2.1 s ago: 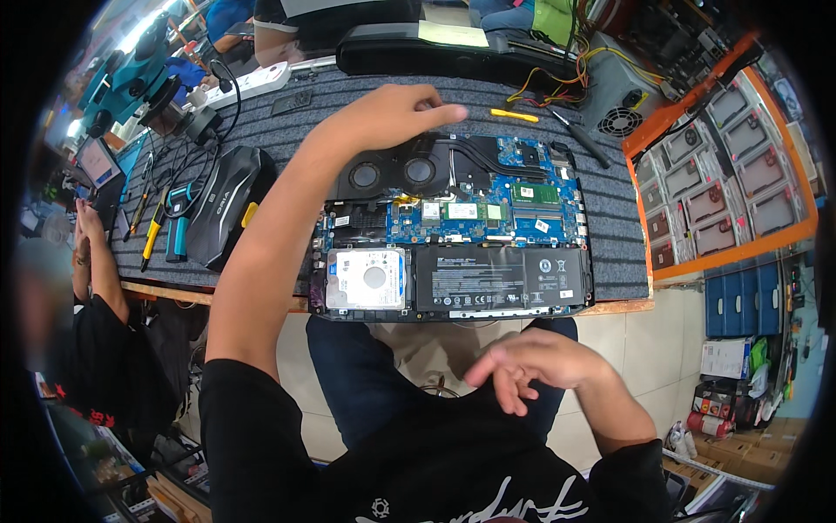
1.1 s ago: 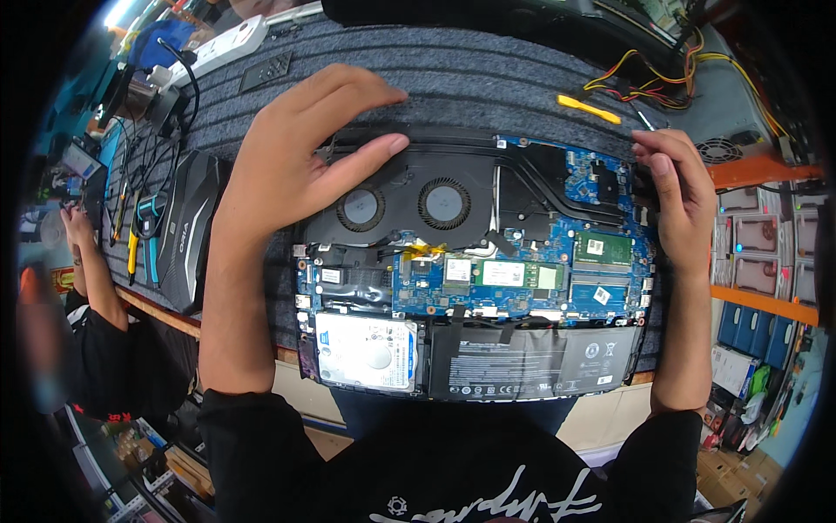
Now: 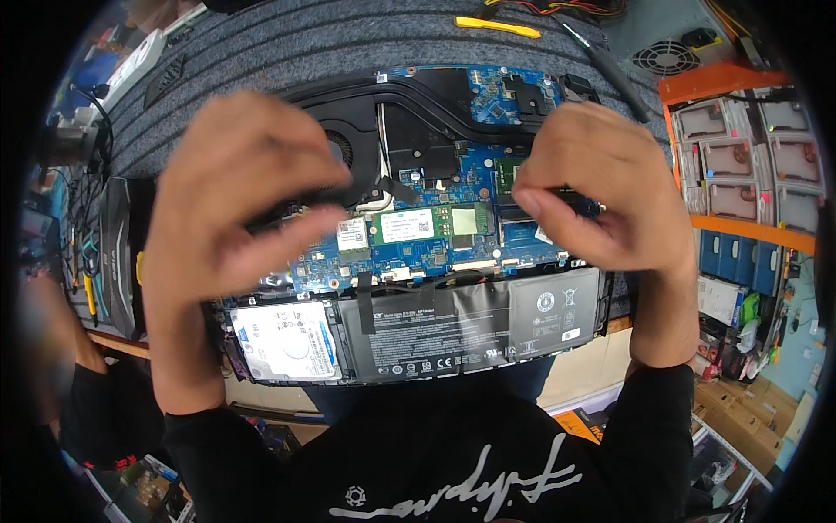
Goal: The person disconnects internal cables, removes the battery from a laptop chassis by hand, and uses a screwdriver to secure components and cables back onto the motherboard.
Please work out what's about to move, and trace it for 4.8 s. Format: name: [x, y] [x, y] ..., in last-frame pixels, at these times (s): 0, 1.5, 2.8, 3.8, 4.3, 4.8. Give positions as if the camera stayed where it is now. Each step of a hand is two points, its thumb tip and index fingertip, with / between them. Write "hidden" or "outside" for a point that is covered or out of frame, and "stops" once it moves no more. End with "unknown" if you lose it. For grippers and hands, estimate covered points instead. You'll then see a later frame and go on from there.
left hand: [306, 202]/[322, 171] [344, 286]/[373, 285] [282, 131]/[267, 107] [280, 129]/[253, 128] stops
right hand: [532, 204]/[541, 195] [514, 166]/[500, 147] [421, 275]/[386, 276] [425, 283]/[388, 275] [410, 286]/[375, 273] [412, 287]/[373, 263]

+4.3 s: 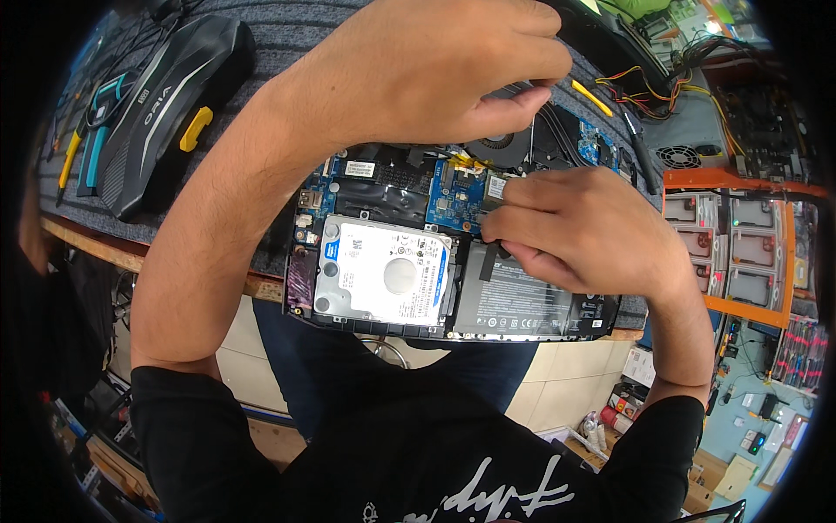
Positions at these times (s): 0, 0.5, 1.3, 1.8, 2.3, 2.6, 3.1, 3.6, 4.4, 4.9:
strip of black tape: [486, 237] [487, 236] [488, 236] [489, 238] [491, 241] [492, 242] [499, 245] [494, 264] [498, 254] [518, 255]
left hand: [537, 87]/[528, 76] [537, 91]/[531, 77] [542, 97]/[531, 80] [541, 100]/[530, 82] [538, 108]/[525, 91] [541, 111]/[528, 92] [479, 233]/[529, 168] [466, 228]/[514, 167] [475, 264]/[481, 244] [484, 256]/[482, 245]
right hand: [523, 247]/[506, 226] [519, 250]/[495, 221] [540, 251]/[522, 232] [526, 248]/[521, 230] [532, 270]/[522, 253] [534, 264]/[514, 236] [519, 282]/[513, 252] [514, 294]/[513, 274] [514, 279]/[517, 259] [519, 275]/[528, 267]

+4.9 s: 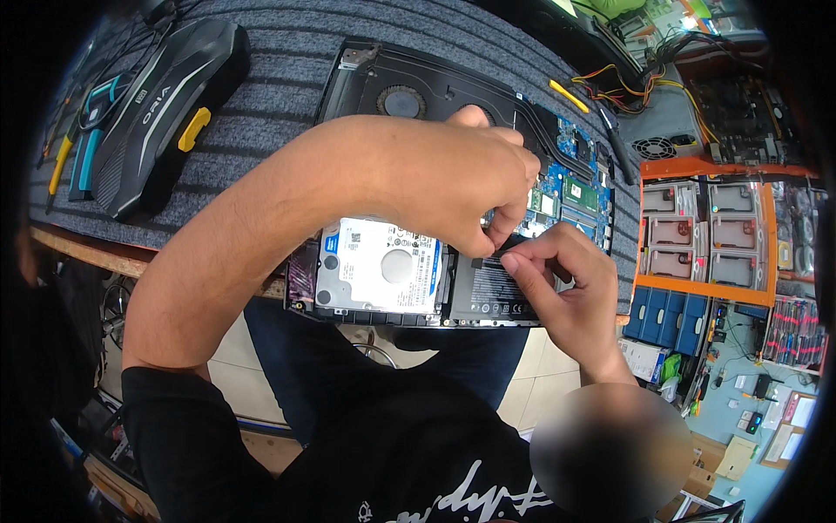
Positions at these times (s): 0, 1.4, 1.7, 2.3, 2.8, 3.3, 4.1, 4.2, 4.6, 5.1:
strip of black tape: [507, 245] [490, 248] stops
left hand: [475, 247]/[472, 237] [495, 178]/[489, 168] [488, 168]/[483, 159] [458, 341]/[465, 252] [448, 347]/[451, 241] [451, 340]/[458, 236] [449, 341]/[462, 234] unknown
right hand: [509, 265]/[516, 256] [510, 242]/[544, 235] [522, 239]/[524, 221] [513, 250]/[509, 232] [510, 262]/[502, 238] [512, 261]/[501, 236] [518, 268]/[500, 235] stops

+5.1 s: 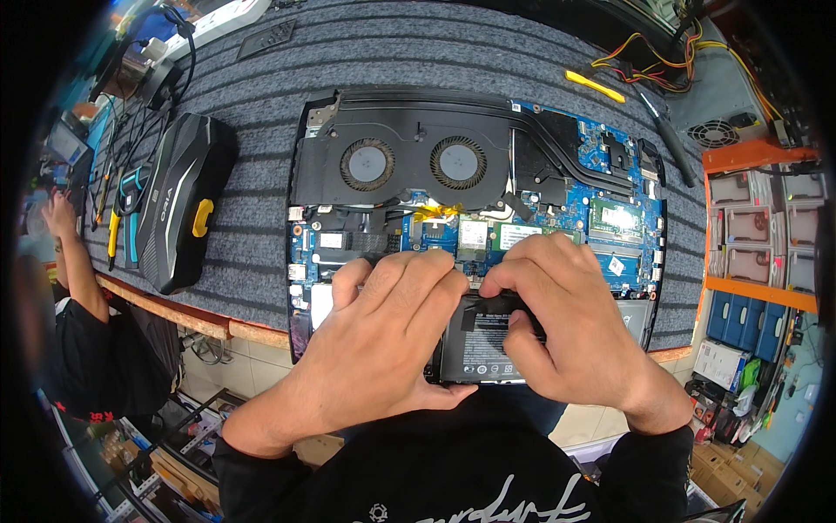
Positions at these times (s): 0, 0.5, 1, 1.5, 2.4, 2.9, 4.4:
black-handled screwdriver: [671, 141] [671, 141] [671, 141] [671, 141] [671, 141] [671, 141] [751, 191]
battery cable with white connector: [474, 284] [477, 282] [475, 288] [476, 283] [506, 279] stops
left hand: [462, 390]/[456, 288] [459, 388]/[459, 289] [467, 376]/[448, 281] [455, 337]/[456, 284] [458, 303]/[476, 278] [470, 318]/[491, 299] [260, 186]/[267, 178]
right hand: [532, 321]/[503, 291] [529, 316]/[515, 279] [516, 309]/[520, 291] [538, 281]/[528, 257] [645, 271]/[644, 250] [630, 273]/[628, 255] [751, 180]/[750, 168]

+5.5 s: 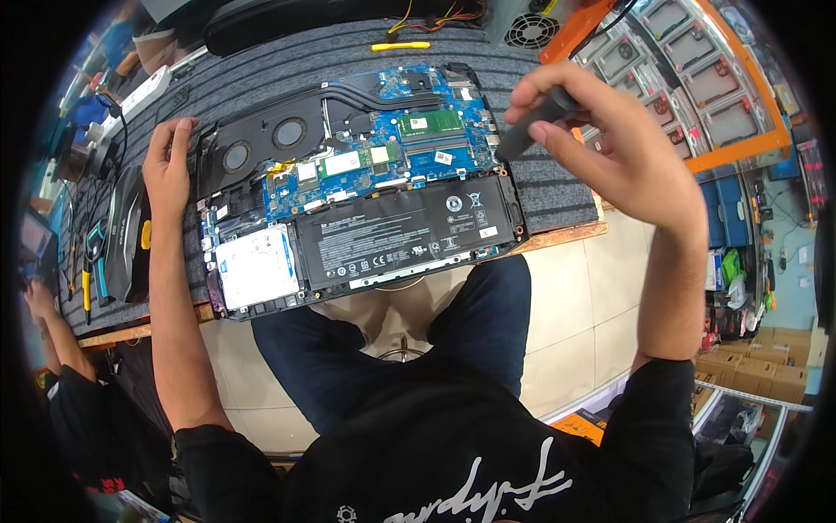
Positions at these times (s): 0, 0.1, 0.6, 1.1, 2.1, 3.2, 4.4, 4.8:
black-handled screwdriver: [529, 128] [522, 129] [501, 131] [511, 135] [516, 106] [271, 289] [269, 304] [244, 324]
left hand: [183, 124]/[192, 122] [185, 123]/[194, 121] [188, 123]/[195, 123] [190, 121]/[198, 122] [181, 122]/[188, 117] [215, 112]/[211, 105] [202, 104]/[196, 102] [146, 101]/[144, 95]
right hand: [529, 120]/[532, 98] [517, 116]/[525, 101] [490, 112]/[503, 94] [514, 125]/[503, 106] [531, 114]/[518, 89] [355, 288]/[337, 240] [344, 299]/[331, 257] [328, 323]/[314, 293]

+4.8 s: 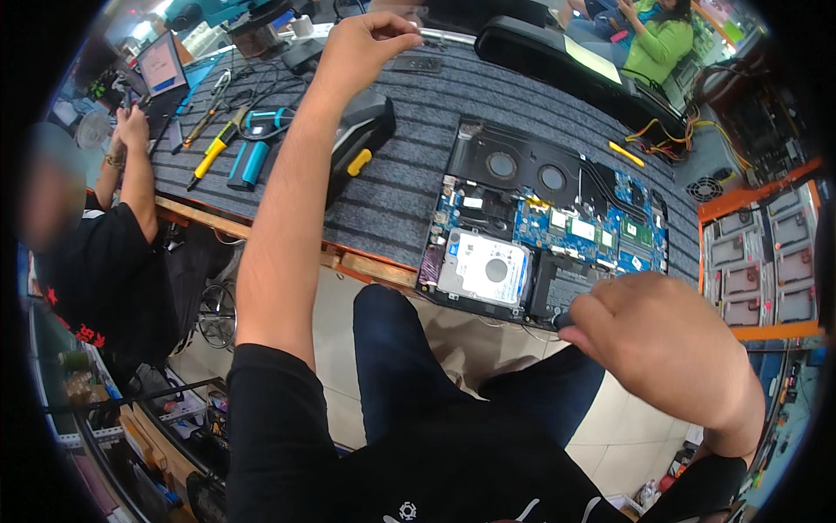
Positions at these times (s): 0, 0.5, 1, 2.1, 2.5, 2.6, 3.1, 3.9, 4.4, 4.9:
black-handled screwdriver: [564, 320] [566, 310] [569, 318] [626, 301] [695, 334] [695, 331] [696, 276] stops
left hand: [417, 44]/[411, 37] [402, 58]/[400, 53] [422, 16]/[411, 13] [537, 309]/[544, 291] [438, 172]/[446, 156] [406, 150]/[413, 133] [383, 63]/[387, 54] [391, 60]/[393, 55] [481, 16]/[473, 5] [539, 102]/[536, 92]
right hand: [587, 345]/[591, 320] [585, 340]/[590, 315] [605, 351]/[587, 329] [641, 319]/[645, 288] [699, 336]/[704, 324] [701, 333]/[706, 319] [695, 274]/[697, 266] [695, 284]/[695, 276] [693, 288]/[696, 277] [694, 281]/[704, 270]

